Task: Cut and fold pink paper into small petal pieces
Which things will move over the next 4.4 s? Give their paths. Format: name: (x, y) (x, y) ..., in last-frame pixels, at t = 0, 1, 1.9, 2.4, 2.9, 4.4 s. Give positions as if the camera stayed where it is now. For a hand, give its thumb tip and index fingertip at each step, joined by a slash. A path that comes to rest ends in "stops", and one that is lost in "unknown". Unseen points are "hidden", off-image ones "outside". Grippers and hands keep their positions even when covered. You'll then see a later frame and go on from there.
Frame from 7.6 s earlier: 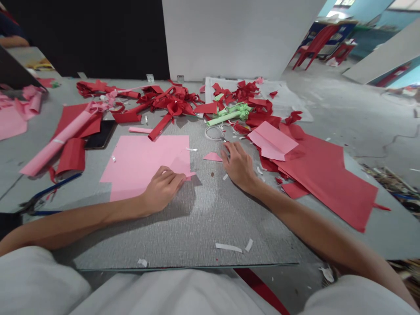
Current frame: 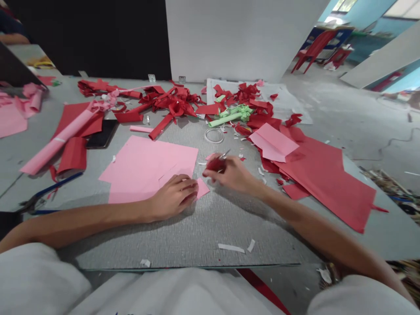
red-handled craft knife: (216, 164) (203, 169) (205, 175) (210, 167) (215, 167) (210, 164)
left hand: (193, 195)/(200, 192) (193, 195)/(194, 195) (191, 191)/(193, 185) (191, 190)/(193, 183) (190, 190)/(193, 183) (191, 192)/(194, 192)
right hand: (209, 158)/(214, 160) (192, 175)/(200, 175) (195, 181)/(201, 181) (198, 173)/(206, 175) (201, 172)/(209, 173) (197, 171)/(206, 171)

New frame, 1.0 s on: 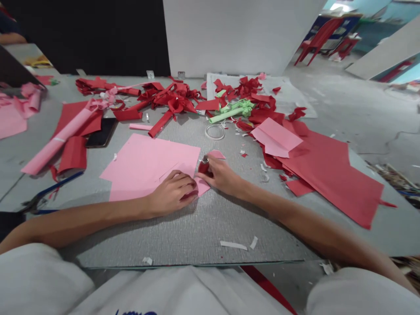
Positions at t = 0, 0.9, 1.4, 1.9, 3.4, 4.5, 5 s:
pink paper strip: (201, 186) (196, 183) (197, 183) (198, 182) (199, 184) (197, 186) (192, 199)
red-handled craft knife: (204, 166) (206, 172) (212, 164) (216, 164) (211, 161) (220, 155) (214, 164)
left hand: (195, 193)/(196, 193) (192, 189)/(194, 183) (192, 188)/(194, 181) (191, 188)/(195, 181) (192, 189)/(195, 190) (196, 195)/(196, 185) (189, 176)/(177, 192)
right hand: (193, 173)/(202, 173) (196, 178)/(203, 179) (199, 171)/(207, 172) (202, 169)/(210, 170) (198, 168)/(207, 168) (209, 160)/(212, 161) (212, 170)/(214, 161)

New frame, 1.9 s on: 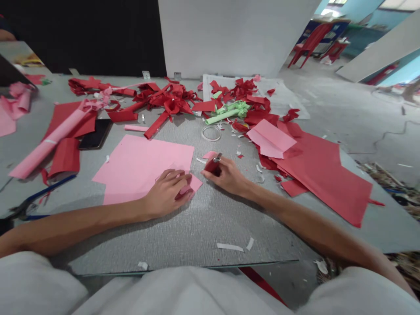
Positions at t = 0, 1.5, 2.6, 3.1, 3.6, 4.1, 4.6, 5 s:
pink paper strip: (194, 184) (196, 186) (193, 187) (189, 201) (190, 190) (196, 182) (198, 181) (196, 189)
red-handled craft knife: (212, 165) (206, 162) (217, 156) (210, 165) (219, 166) stops
left hand: (187, 190)/(191, 182) (189, 191)/(192, 191) (192, 196)/(192, 187) (185, 177)/(173, 193) (173, 174)/(181, 172) (181, 185)/(190, 187) (186, 188)/(194, 186) (190, 209)/(198, 202)
right hand: (199, 170)/(207, 171) (195, 170)/(204, 170) (205, 161)/(209, 162) (208, 171)/(210, 162) (200, 199)/(190, 194) (203, 189)/(197, 187) (204, 186)/(195, 182) (205, 186)/(195, 183)

